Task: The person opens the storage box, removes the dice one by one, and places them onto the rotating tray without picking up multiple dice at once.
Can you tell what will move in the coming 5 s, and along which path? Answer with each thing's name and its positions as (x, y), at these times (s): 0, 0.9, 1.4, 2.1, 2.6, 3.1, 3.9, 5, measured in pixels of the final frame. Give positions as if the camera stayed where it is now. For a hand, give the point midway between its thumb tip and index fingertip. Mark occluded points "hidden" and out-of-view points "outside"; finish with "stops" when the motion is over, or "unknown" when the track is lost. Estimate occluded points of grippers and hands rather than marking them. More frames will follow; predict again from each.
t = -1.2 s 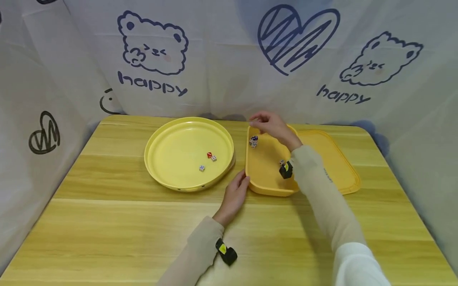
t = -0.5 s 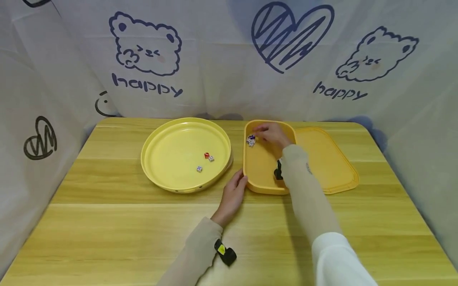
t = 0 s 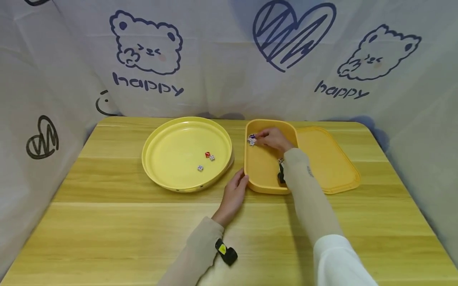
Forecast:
white die: (254, 141) (254, 139) (254, 138) (246, 131) (229, 144) (209, 156) (208, 174) (208, 174)
right hand: (253, 140) (252, 141) (251, 140) (243, 133) (227, 146) (208, 158) (203, 167) (246, 117)

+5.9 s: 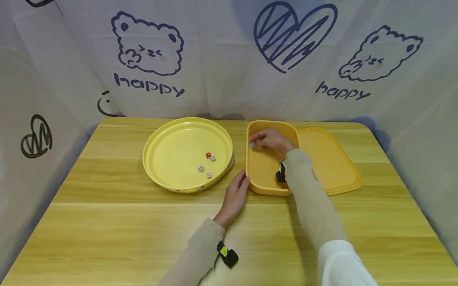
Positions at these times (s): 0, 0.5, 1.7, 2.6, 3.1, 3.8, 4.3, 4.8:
white die: (253, 145) (253, 146) (251, 133) (216, 145) (206, 156) (216, 167) stops
right hand: (250, 143) (248, 147) (248, 137) (216, 148) (207, 158) (208, 152) (246, 124) (250, 136)

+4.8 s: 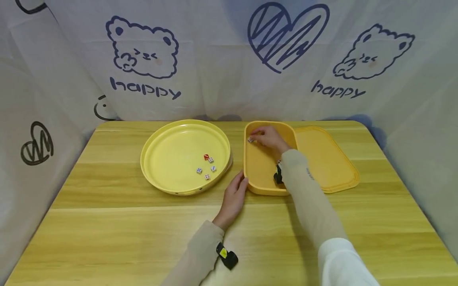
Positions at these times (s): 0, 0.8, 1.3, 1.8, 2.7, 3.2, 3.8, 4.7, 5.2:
blue die: (254, 138) (254, 139) (248, 139) (223, 148) (216, 163) stops
blue die: (257, 136) (257, 136) (257, 136) (257, 136) (257, 136) (257, 136) (257, 136) (258, 132) (226, 144)
right hand: (247, 136) (250, 143) (245, 142) (220, 150) (212, 156) (241, 129) (255, 134) (253, 135) (224, 147)

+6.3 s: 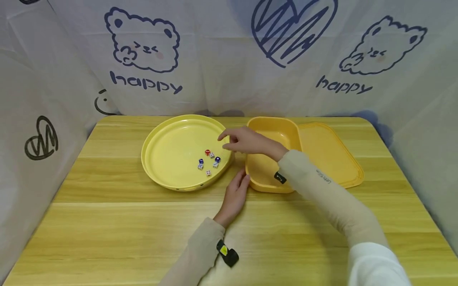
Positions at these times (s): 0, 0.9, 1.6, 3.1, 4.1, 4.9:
white die: (252, 137) (252, 137) (252, 135) (213, 169) stops
white die: (283, 158) (283, 158) (283, 158) (283, 158) (278, 156) (241, 148)
blue die: (285, 162) (285, 162) (285, 162) (285, 162) (278, 160) (244, 146)
right hand: (221, 144) (251, 139) (250, 138) (264, 149) (275, 159) (240, 151)

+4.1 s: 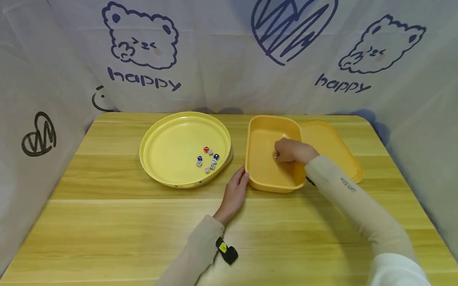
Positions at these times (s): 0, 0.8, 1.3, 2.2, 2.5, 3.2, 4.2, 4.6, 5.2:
white die: (277, 154) (240, 146) (257, 159) (256, 146) (240, 135) (202, 155) stops
blue die: (276, 158) (242, 144) (248, 151) (258, 164) (258, 164) (258, 164) (258, 164) (258, 164) (254, 159)
right hand: (274, 157) (239, 149) (255, 161) (252, 149) (236, 139) (210, 146) (252, 152) (254, 163) (252, 159)

